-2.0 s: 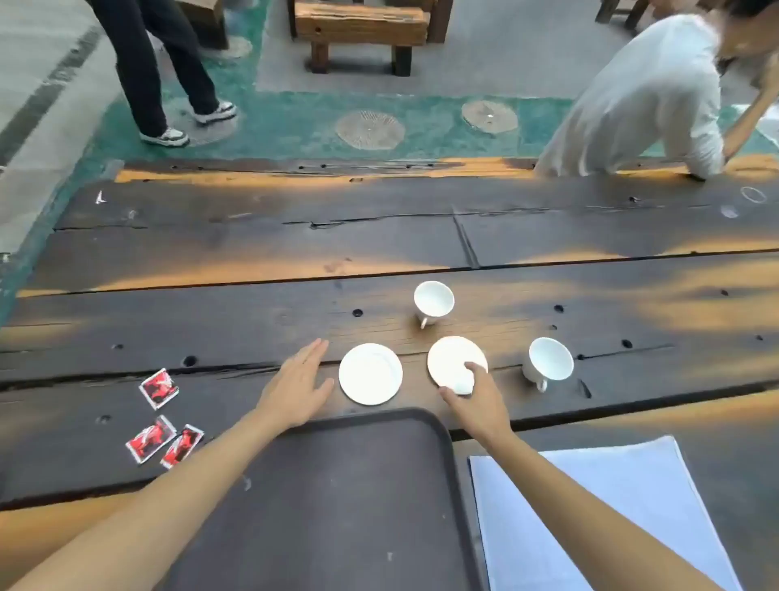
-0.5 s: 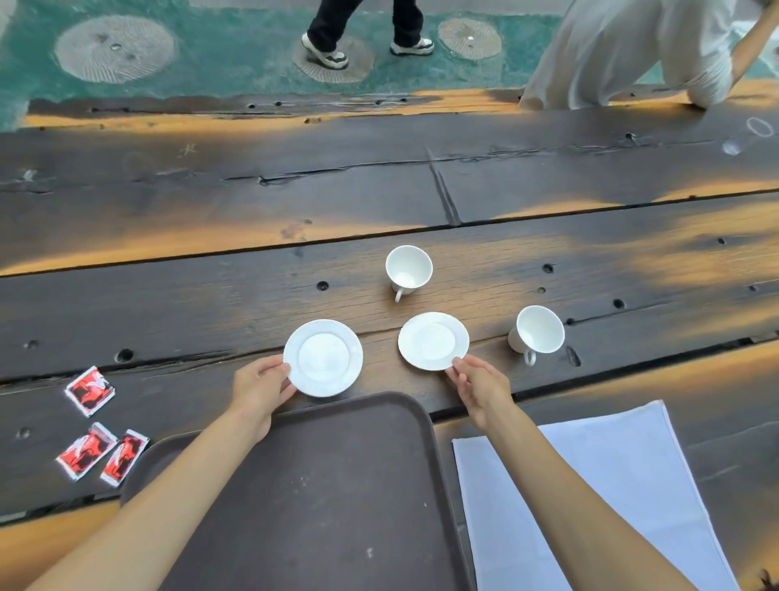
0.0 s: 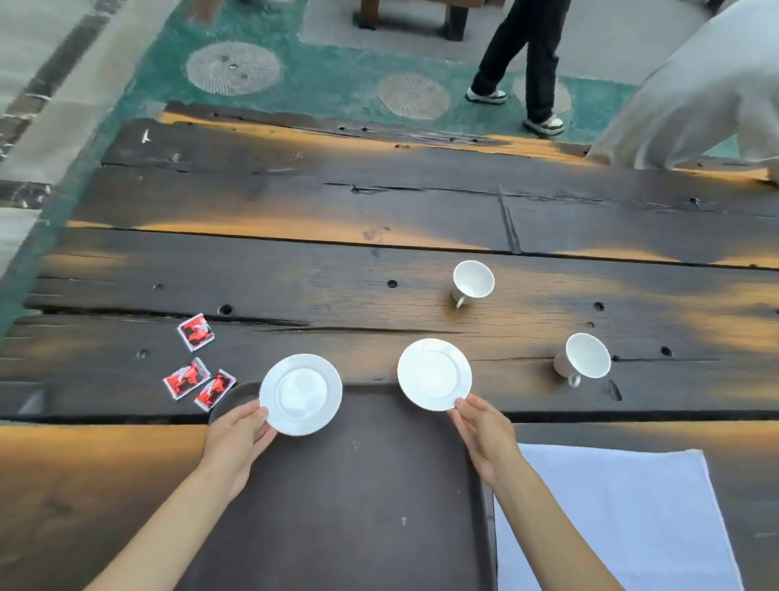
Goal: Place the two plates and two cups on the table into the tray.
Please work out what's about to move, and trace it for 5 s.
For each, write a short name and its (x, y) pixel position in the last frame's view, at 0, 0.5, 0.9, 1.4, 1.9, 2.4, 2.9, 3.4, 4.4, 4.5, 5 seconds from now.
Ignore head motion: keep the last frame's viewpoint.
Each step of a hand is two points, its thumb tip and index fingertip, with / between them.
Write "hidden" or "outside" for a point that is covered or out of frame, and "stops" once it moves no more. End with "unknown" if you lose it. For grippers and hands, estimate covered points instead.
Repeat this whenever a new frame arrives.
white saucer: (301, 394) (266, 439) stops
white saucer: (435, 374) (363, 424) (353, 428) stops
white cup: (472, 281) (472, 281) (472, 281) (472, 281) (472, 281) (472, 281) (472, 280) (463, 294) (269, 413) (264, 425) (264, 448)
white cup: (584, 358) (584, 358) (584, 358) (584, 358) (584, 358) (584, 358) (585, 356) (576, 357) (395, 390) (381, 397) (360, 410)
left hand: (263, 413)/(264, 404) (228, 466)/(227, 457) (231, 471)/(228, 462) (223, 477)/(232, 465) (391, 363)/(388, 347) (465, 308)/(460, 306) (460, 299)/(462, 304) (449, 313)/(455, 320) (253, 450)/(269, 455) (246, 463)/(263, 469) (247, 486)/(263, 491)
right hand: (455, 404)/(457, 397) (392, 451)/(392, 443) (378, 456)/(380, 449) (409, 447)/(413, 438) (576, 401)/(576, 399) (588, 384)/(582, 385) (576, 380)/(571, 376) (570, 386)/(563, 381) (398, 430)/(389, 429) (384, 436)/(375, 437) (365, 448)/(357, 449)

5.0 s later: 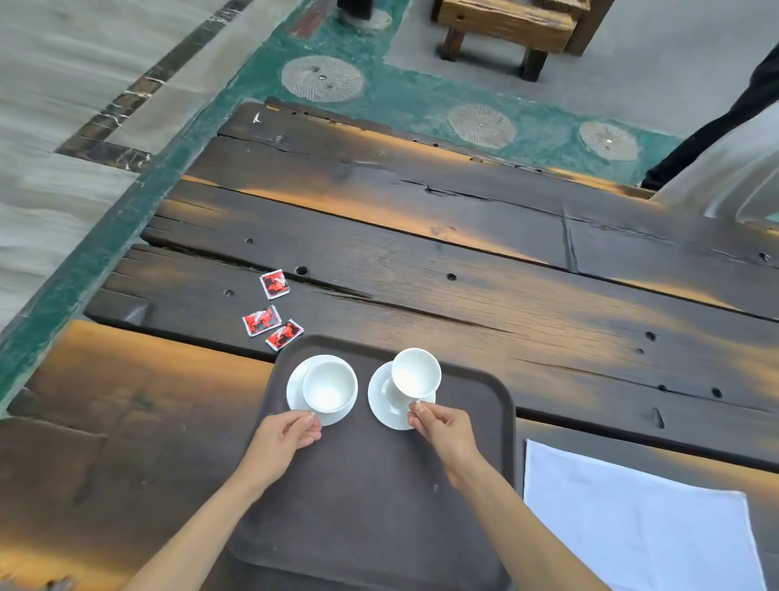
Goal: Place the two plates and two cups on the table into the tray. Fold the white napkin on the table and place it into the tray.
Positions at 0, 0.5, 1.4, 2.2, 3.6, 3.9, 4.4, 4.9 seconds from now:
white cloth napkin: (639, 526) (639, 526) (639, 526) outside (690, 503) (708, 487) (653, 447) (617, 439)
left hand: (308, 417)/(321, 423) (307, 421)/(314, 409) (526, 481)/(530, 467) (571, 462)/(576, 458) (587, 559)/(606, 567) (600, 506)/(602, 501) (554, 396)/(558, 392) (518, 381)/(524, 375)
right hand: (416, 408)/(409, 407) (418, 414)/(413, 410) (654, 517)/(642, 505) (769, 501)/(758, 504) outside outside (767, 427)/(757, 428) (706, 406)/(713, 413)

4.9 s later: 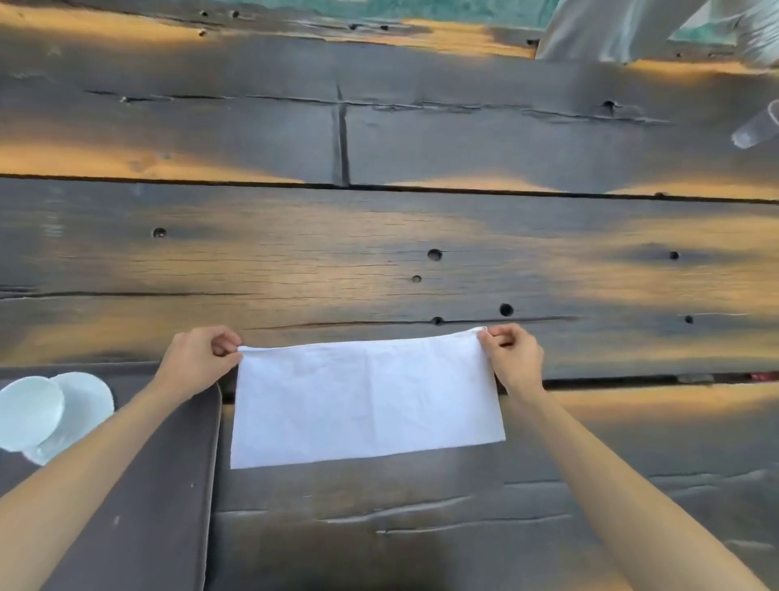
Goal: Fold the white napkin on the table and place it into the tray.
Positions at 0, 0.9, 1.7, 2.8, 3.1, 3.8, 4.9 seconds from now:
white cloth napkin: (369, 398) (370, 398) (405, 406) (239, 275) (290, 426) (314, 436) (327, 364)
left hand: (237, 360)/(239, 353) (475, 381)/(507, 390) (467, 325)/(457, 321) (92, 182)/(118, 163) (202, 453)/(230, 448) (228, 401)/(241, 395) (265, 338)/(266, 326)
right hand: (484, 332)/(489, 340) (493, 429)/(501, 436) (535, 405)/(544, 397) (440, 163)/(429, 135) (427, 418)/(414, 426) (391, 382)/(391, 367) (379, 307)/(382, 309)

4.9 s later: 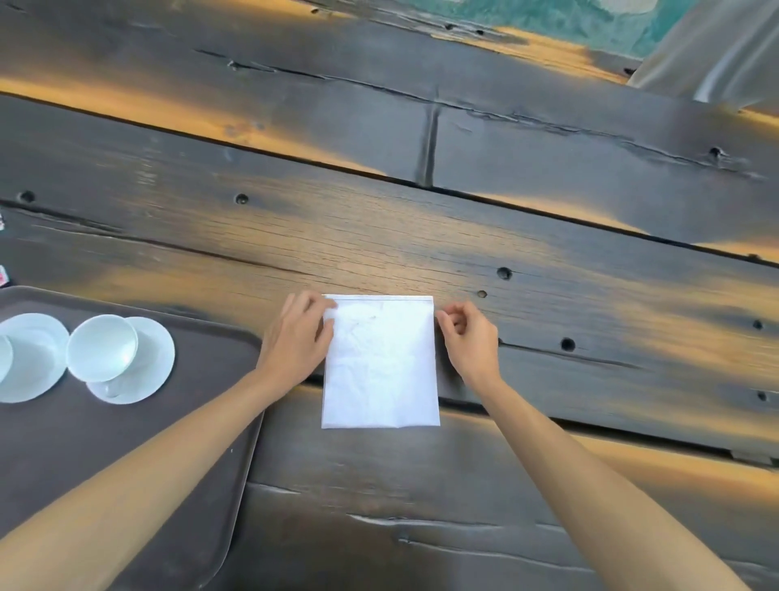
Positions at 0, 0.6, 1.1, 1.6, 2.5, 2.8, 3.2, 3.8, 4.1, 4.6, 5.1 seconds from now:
white cloth napkin: (381, 361) (380, 355) (380, 368) (377, 352) (376, 350) (376, 352) (376, 350) (386, 346) (390, 349) (324, 408) (149, 469)
left hand: (327, 322)/(330, 311) (308, 452)/(331, 430) (315, 437)/(330, 422) (322, 347)/(325, 333) (359, 351)/(352, 313) (360, 351)/(349, 312) (339, 366)/(317, 357) (355, 352)/(340, 341) (370, 374)/(352, 344) (240, 479)/(243, 437) outside/(1, 509)
right hand: (442, 314)/(443, 316) (431, 427)/(427, 419) (448, 436)/(434, 419) (434, 342)/(435, 333) (399, 347)/(411, 312) (402, 350)/(420, 315) (428, 378)/(438, 369) (431, 377)/(435, 383) (426, 380)/(415, 379) (391, 434)/(379, 418) (183, 507)/(188, 498)

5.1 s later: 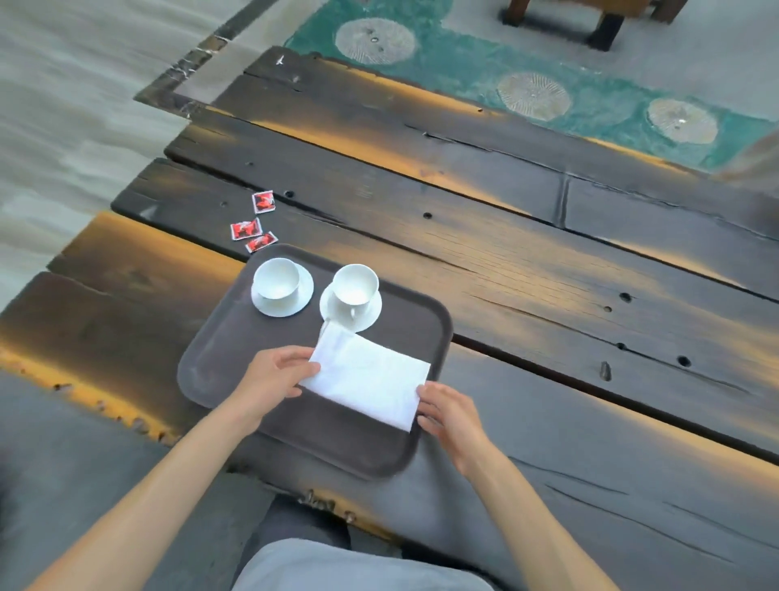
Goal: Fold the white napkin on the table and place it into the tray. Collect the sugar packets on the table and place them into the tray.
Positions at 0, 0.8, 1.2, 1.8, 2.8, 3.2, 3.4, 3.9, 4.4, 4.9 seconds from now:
white cloth napkin: (368, 377) (260, 379) (251, 377) stops
red sugar packet: (260, 242) (260, 242) (260, 242) (259, 243) (209, 243) (203, 243) (203, 237) (221, 242) (227, 243) (220, 231)
red sugar packet: (246, 229) (246, 229) (246, 229) (246, 229) (244, 230) (252, 228) (241, 223) (227, 244) (229, 243) (222, 231)
left hand: (317, 364)/(321, 355) (197, 368)/(205, 365) (192, 299)/(198, 292) (201, 235)/(215, 239) (199, 239)/(206, 239) (192, 238)/(197, 238) (192, 233)/(199, 232) (214, 238)/(218, 233) (218, 239)/(222, 235) (210, 228)/(212, 223)
right hand: (418, 390)/(414, 390) (296, 389)/(295, 391) (281, 324)/(281, 330) (259, 233)/(280, 233) (237, 233)/(248, 220) (249, 228)/(250, 225) (238, 227)/(231, 217) (226, 242)/(235, 219) (257, 203)/(276, 199) (252, 188)/(254, 189)

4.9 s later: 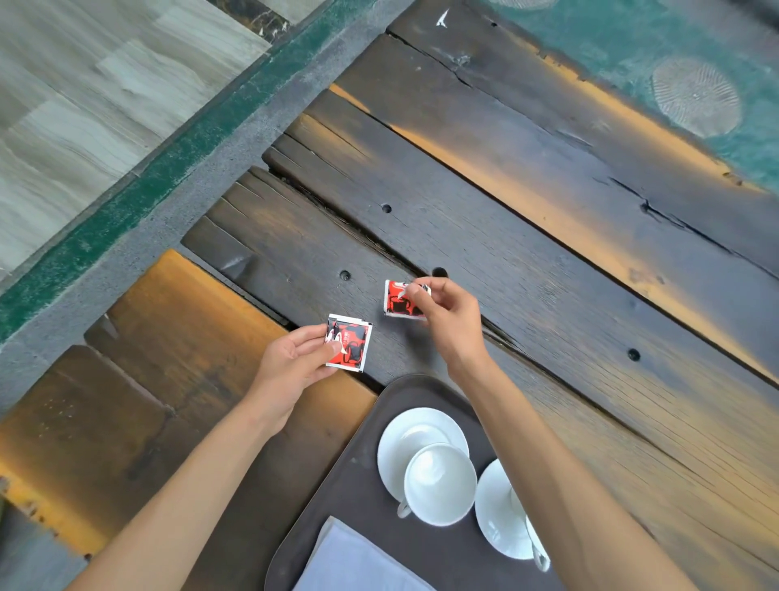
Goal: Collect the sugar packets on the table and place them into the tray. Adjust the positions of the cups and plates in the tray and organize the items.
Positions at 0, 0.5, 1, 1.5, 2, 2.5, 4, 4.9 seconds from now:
white saucer: (515, 511) (515, 511) (515, 511) (515, 511) (515, 511) (515, 511) (536, 519) (603, 574)
white cup: (561, 509) (561, 509) (561, 509) (561, 509) (561, 509) (561, 509) (562, 521) (637, 583)
red sugar packet: (347, 344) (370, 427) outside outside outside outside outside outside
red sugar packet: (349, 342) (379, 434) outside outside outside outside outside outside
red sugar packet: (405, 299) (409, 448) outside outside outside outside outside outside
left hand: (338, 345)/(338, 328) (365, 435)/(373, 403) outside outside outside outside (493, 519)/(488, 500) (569, 565)/(560, 520)
right hand: (411, 287)/(411, 287) (405, 437)/(425, 387) outside outside outside outside (574, 548)/(571, 552) outside/(642, 587)

